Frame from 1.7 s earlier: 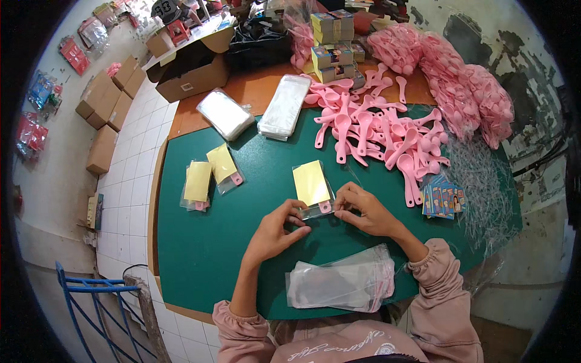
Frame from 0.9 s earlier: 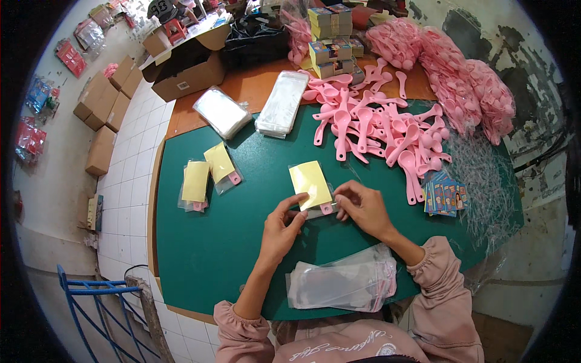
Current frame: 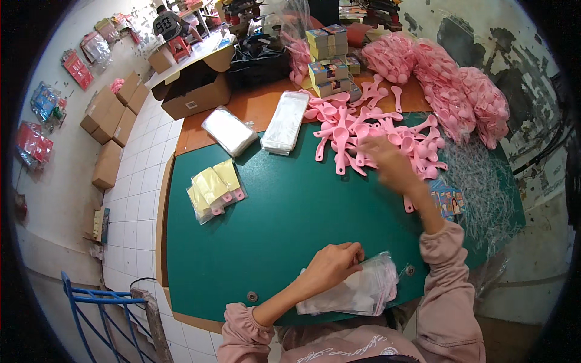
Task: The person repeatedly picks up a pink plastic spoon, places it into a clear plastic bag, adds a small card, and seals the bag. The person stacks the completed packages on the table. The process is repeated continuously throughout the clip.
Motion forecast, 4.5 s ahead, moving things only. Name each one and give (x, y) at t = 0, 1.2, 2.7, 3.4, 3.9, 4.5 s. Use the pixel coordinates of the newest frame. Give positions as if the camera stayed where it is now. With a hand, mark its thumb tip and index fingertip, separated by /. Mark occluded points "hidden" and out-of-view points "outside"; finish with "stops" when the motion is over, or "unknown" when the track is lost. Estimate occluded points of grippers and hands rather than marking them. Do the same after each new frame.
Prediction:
clear plastic bag: (350, 277) (321, 239) (321, 196) (336, 202) (338, 223) (336, 222)
pink plastic spoon: hidden (359, 199) (315, 213) (321, 224) (330, 228) (334, 231)
printed card with yellow back: hidden (450, 202) (449, 201) (453, 180) (371, 207) (336, 219)
left hand: (360, 268)/(357, 256) (332, 219)/(328, 211) (302, 181)/(321, 179) (325, 191)/(339, 190) (342, 207)/(350, 210) (323, 232)/(321, 188)
right hand: (382, 159)/(369, 148) (379, 178)/(380, 177) (461, 201)/(469, 192) (469, 188)/(473, 183) (398, 198)/(392, 189) (353, 215)/(353, 208)

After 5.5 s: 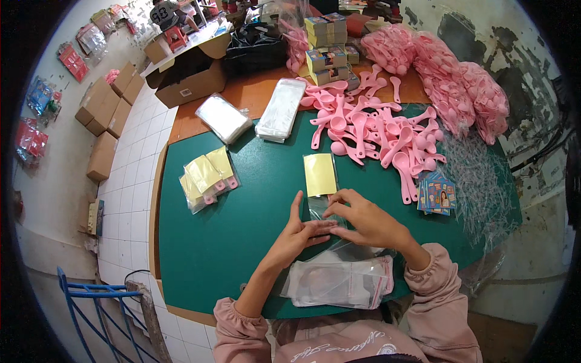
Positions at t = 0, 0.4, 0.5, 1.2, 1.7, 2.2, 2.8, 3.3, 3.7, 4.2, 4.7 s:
clear plastic bag: (321, 186) (320, 189) (324, 189) (322, 189) (328, 189) (325, 190) (214, 173) stops
pink plastic spoon: hidden hidden hidden (331, 198) (339, 202) (338, 205) (229, 187) hidden hidden hidden hidden
printed card with yellow back: (320, 174) (318, 180) (322, 179) (320, 178) (326, 184) (324, 185) (214, 169) stops
clear plastic bag: hidden hidden hidden hidden hidden hidden hidden (354, 257) (328, 232) (326, 232) (326, 213)
pink plastic spoon: hidden hidden hidden hidden hidden hidden hidden (359, 155) (363, 176) (353, 186) (327, 212)
left hand: (315, 219)/(301, 195) (309, 220)/(302, 197) (310, 220)/(303, 196) (310, 217)/(324, 207) (323, 221)/(320, 214) (319, 212)/(312, 211) (218, 196)/(208, 183) (354, 245)/(351, 233) (333, 211)/(330, 200) (333, 205)/(331, 192) (322, 190)/(333, 197)
right hand: (335, 232)/(326, 211) (320, 233)/(321, 224) (319, 235)/(322, 227) (372, 205)/(372, 178) (344, 214)/(345, 208) (342, 205)/(350, 203) (357, 165)/(361, 155) (379, 157)/(376, 153) (379, 162)/(378, 151) (363, 173)/(371, 157) (348, 193)/(344, 181)

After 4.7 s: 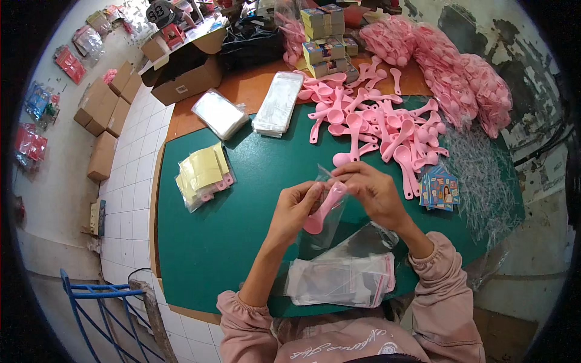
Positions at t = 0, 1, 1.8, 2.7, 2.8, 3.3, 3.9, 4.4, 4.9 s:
clear plastic bag: (324, 209) (302, 200) (320, 225) (314, 234) (314, 232) (323, 232) (336, 197) (303, 177) (299, 179)
pink plastic spoon: (326, 208) (293, 215) (303, 235) (303, 245) (304, 244) (319, 240) (330, 201) (313, 184) (307, 189)
printed card with yellow back: (444, 191) (460, 186) (350, 210) (337, 222) (334, 222) (334, 208) (333, 192) (298, 165) (296, 168)
left hand: (320, 186)/(332, 192) (298, 173)/(312, 180) (332, 199)/(338, 200) (329, 213)/(336, 198) (328, 211)/(336, 192) (337, 218)/(323, 178) (305, 212)/(292, 180) (292, 217)/(281, 194) (294, 214)/(289, 196)
right hand: (347, 188)/(342, 177) (468, 179)/(476, 171) (366, 192)/(369, 182) (345, 209)/(348, 201) (350, 214)/(351, 201) (342, 225)/(334, 213) (348, 199)/(348, 190) (317, 223)/(312, 211) (308, 232)/(308, 221)

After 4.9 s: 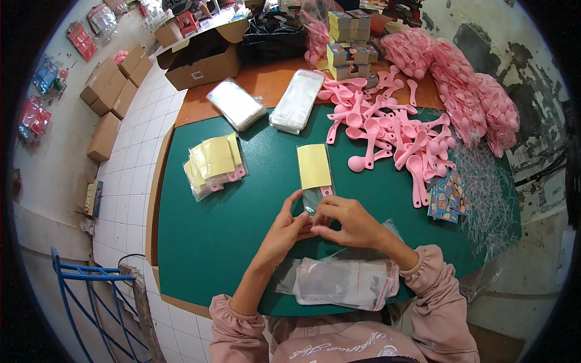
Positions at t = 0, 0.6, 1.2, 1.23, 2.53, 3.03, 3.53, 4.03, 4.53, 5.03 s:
clear plastic bag: (316, 178) (319, 183) (319, 186) (317, 188) (322, 187) (238, 169) stops
pink plastic spoon: (326, 188) (330, 195) (328, 195) (326, 196) (337, 205) (242, 189) stops
printed card with yellow back: (314, 166) (316, 176) (315, 174) (312, 175) (320, 181) (239, 164) stops
clear plastic bag: hidden hidden hidden hidden hidden hidden (347, 279) (348, 277) (336, 277) (338, 267)
pink plastic spoon: hidden hidden hidden hidden hidden hidden (382, 167) (385, 252) (392, 239) (376, 248)
left hand: (305, 212)/(301, 194) (310, 214)/(307, 191) (310, 211)/(324, 211) (308, 212)/(322, 213) (315, 212)/(310, 204) (316, 259)/(317, 240) (339, 267)/(339, 259) (341, 262)/(340, 254) (343, 260)/(343, 252) (339, 286)/(341, 276)
right hand: (319, 231)/(321, 221) (321, 232)/(325, 224) (459, 170)/(459, 152) (428, 185)/(430, 160) (341, 202)/(342, 198) (374, 162)/(381, 149) (404, 165)/(397, 156) (399, 241)/(401, 233) (415, 231)/(418, 227) (396, 239)/(398, 231)

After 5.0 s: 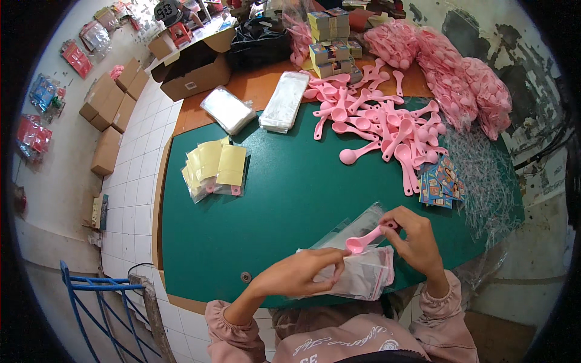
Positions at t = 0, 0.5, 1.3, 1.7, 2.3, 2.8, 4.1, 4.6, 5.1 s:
clear plastic bag: (331, 259) (313, 227) (323, 219) (321, 218) (321, 224) (328, 220) (329, 224) (335, 208) (323, 190)
pink plastic spoon: (368, 238) (358, 183) (367, 174) (356, 181) (355, 189) (358, 182) (359, 183) (346, 195) (312, 212)
left hand: (333, 277)/(334, 267) (321, 200)/(316, 188) (328, 199)/(333, 193) (329, 198)/(335, 191) (332, 200)/(340, 191) (332, 199)/(337, 187) (331, 203)/(329, 188) (335, 200)/(345, 204) (314, 171)/(330, 174)
right hand: (387, 228)/(389, 220) (385, 163)/(391, 154) (393, 157)/(404, 152) (378, 164)/(391, 158) (376, 168)/(388, 164) (381, 167)/(393, 164) (383, 168)/(396, 163) (371, 177)/(373, 173) (452, 164)/(457, 154)

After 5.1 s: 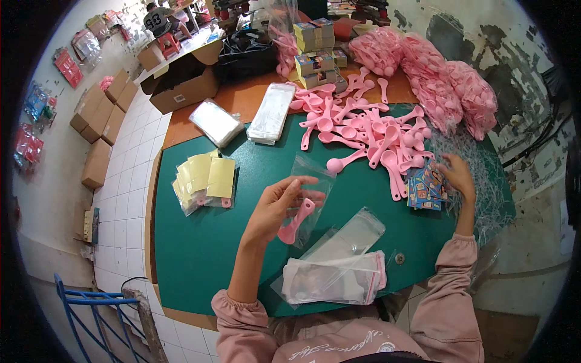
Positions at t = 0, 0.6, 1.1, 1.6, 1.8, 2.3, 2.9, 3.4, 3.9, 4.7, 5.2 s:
clear plastic bag: (306, 200) (307, 202) (313, 217) (316, 213) (316, 210) (316, 208) (310, 222) (319, 204) (296, 181) stops
pink plastic spoon: (297, 221) (300, 223) (303, 227) (300, 228) (299, 226) (300, 226) (305, 230) (313, 211) (304, 191) (307, 191) (310, 191)
printed card with yellow back: (432, 177) (431, 179) (340, 184) (322, 196) (323, 192) (323, 191) (311, 211) (311, 199) (294, 169) stops
left hand: (297, 181)/(313, 183) (298, 186)/(313, 189) (312, 194)/(322, 193) (310, 195)/(319, 194) (310, 192)/(317, 193) (308, 191)/(316, 193) (318, 203)/(317, 177) (293, 221)/(295, 199) (283, 207)/(278, 192) (284, 214)/(280, 197) (286, 214)/(284, 194)
right hand: (434, 165)/(439, 155) (442, 168)/(444, 161) (367, 158)/(365, 152) (421, 131)/(413, 131) (418, 136)/(416, 121) (442, 138)/(436, 133) (328, 202)/(325, 194) (339, 201)/(342, 197) (315, 212)/(308, 196) (294, 223)/(294, 211) (296, 218)/(299, 211)

